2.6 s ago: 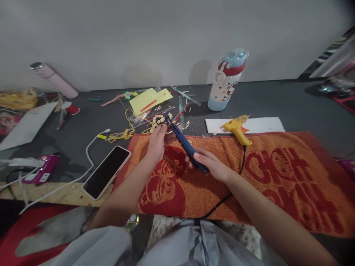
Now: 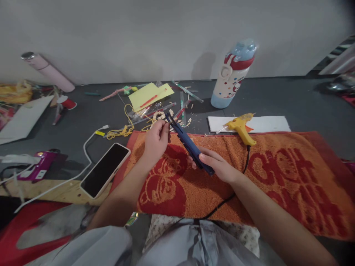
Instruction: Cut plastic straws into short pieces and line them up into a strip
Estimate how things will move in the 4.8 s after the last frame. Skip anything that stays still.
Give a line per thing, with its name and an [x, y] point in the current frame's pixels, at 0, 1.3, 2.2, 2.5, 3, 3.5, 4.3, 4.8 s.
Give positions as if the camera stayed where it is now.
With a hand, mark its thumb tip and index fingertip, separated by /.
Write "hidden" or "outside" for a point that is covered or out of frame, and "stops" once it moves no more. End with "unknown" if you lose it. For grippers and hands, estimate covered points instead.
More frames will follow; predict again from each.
blue ratchet cutter: [188, 143] [188, 144] [188, 137] [186, 137] [186, 137] [191, 140] [197, 144] [197, 145]
left hand: [169, 124]/[169, 132] [166, 124]/[160, 134] [195, 141]/[190, 136] [196, 144]/[190, 137] [197, 144]/[189, 139] [182, 126]/[183, 130] [176, 124]/[177, 127] [176, 128]/[174, 137]
right hand: [199, 155]/[192, 162] [198, 154]/[195, 163] [196, 151]/[187, 148] [194, 152]/[184, 146] [192, 152]/[186, 151] [196, 151]/[191, 151] [208, 152]/[200, 159] [209, 154]/[201, 161]

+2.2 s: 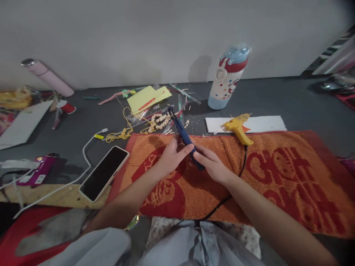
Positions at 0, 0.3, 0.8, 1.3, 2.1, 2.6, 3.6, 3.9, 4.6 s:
blue ratchet cutter: [185, 138] [184, 138] [183, 138] [188, 141] [195, 145] stops
left hand: [192, 143]/[188, 137] [193, 145]/[187, 139] [194, 146]/[187, 140] [179, 128]/[180, 132] [174, 126]/[174, 129] [174, 130]/[172, 139] [178, 132]/[175, 138] [178, 131]/[175, 140] [178, 130]/[177, 141]
right hand: [193, 153]/[185, 150] [191, 153]/[182, 147] [190, 154]/[184, 152] [194, 152]/[189, 152] [205, 153]/[198, 160] [206, 155]/[199, 162] stops

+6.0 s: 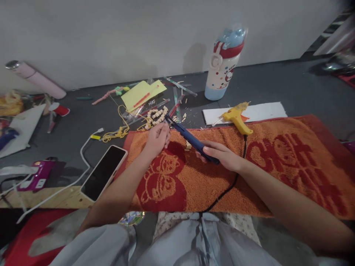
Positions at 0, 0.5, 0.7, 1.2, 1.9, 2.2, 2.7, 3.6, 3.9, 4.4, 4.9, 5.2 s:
blue ratchet cutter: [191, 139] [190, 139] [189, 137] [183, 137] [182, 137] [181, 137] [185, 141] [188, 143] stops
left hand: [171, 123]/[166, 135] [170, 123]/[166, 135] [166, 120]/[169, 132] [196, 147]/[186, 134] [197, 145]/[189, 141] [196, 146]/[189, 142] [166, 121]/[170, 120] [169, 126]/[168, 131] [168, 122]/[168, 132] [170, 123]/[170, 133] stops
right hand: [202, 149]/[198, 154] [201, 150]/[199, 155] [200, 148]/[199, 154] [193, 153]/[183, 147] [191, 153]/[182, 147] [191, 153]/[183, 150] [195, 153]/[192, 159] [200, 151]/[194, 159] [201, 152]/[192, 160] [202, 151]/[192, 159] [200, 153]/[192, 157] [199, 152]/[194, 158]

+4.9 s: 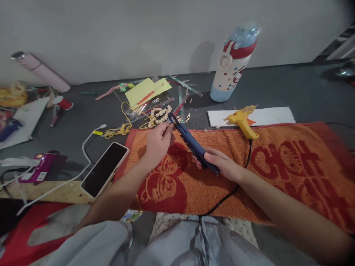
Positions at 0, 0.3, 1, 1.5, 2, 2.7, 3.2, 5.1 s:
left hand: [173, 125]/[174, 134] [173, 125]/[174, 133] [173, 127]/[173, 135] [172, 126]/[173, 136] [171, 125]/[170, 136] [172, 122]/[171, 133] [199, 144]/[191, 141] unknown
right hand: [204, 155]/[196, 159] [204, 155]/[197, 160] [204, 154]/[197, 160] [203, 155]/[197, 159] [203, 157]/[196, 159] [201, 155]/[194, 157] [197, 153]/[187, 152] [199, 155]/[194, 162]

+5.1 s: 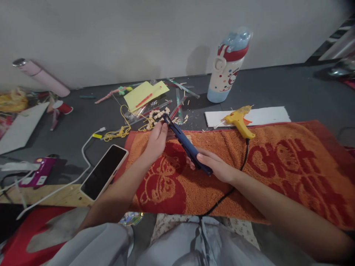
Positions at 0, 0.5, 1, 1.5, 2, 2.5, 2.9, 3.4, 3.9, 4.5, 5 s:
right hand: [196, 156]/[192, 163] [198, 154]/[192, 162] [198, 154]/[190, 162] [198, 154]/[193, 161] [198, 154]/[194, 161] [197, 155]/[194, 161] [196, 155]/[195, 162] [198, 151]/[189, 152] [196, 154]/[187, 157] stops

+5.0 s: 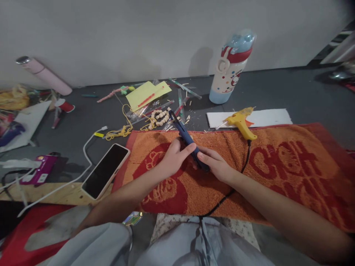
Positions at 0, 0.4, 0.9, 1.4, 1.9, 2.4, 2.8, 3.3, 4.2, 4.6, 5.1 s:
blue ratchet cutter: [187, 138] [187, 138] [187, 138] [189, 143] [191, 145] [191, 145] [189, 145] [207, 126] [212, 135] [215, 130] [215, 130]
thin beige straw piece: hidden hidden hidden hidden hidden hidden hidden [174, 129] [187, 134] [196, 143] [198, 150]
left hand: [199, 143]/[192, 146] [199, 143]/[192, 146] [199, 143]/[192, 146] [172, 122]/[175, 132] [172, 121]/[172, 133] [172, 121]/[172, 133] [171, 125]/[169, 134] [168, 120]/[168, 130] [185, 135]/[183, 145] [193, 145]/[188, 153] [196, 151]/[193, 157]
right hand: [198, 154]/[190, 157] [197, 154]/[189, 156] [197, 154]/[189, 157] [199, 155]/[194, 160] [202, 153]/[196, 165] [202, 154]/[193, 164] [195, 162]/[191, 149] [210, 145]/[219, 135] [207, 150]/[232, 128] [200, 139]/[205, 147] [197, 147]/[202, 156]

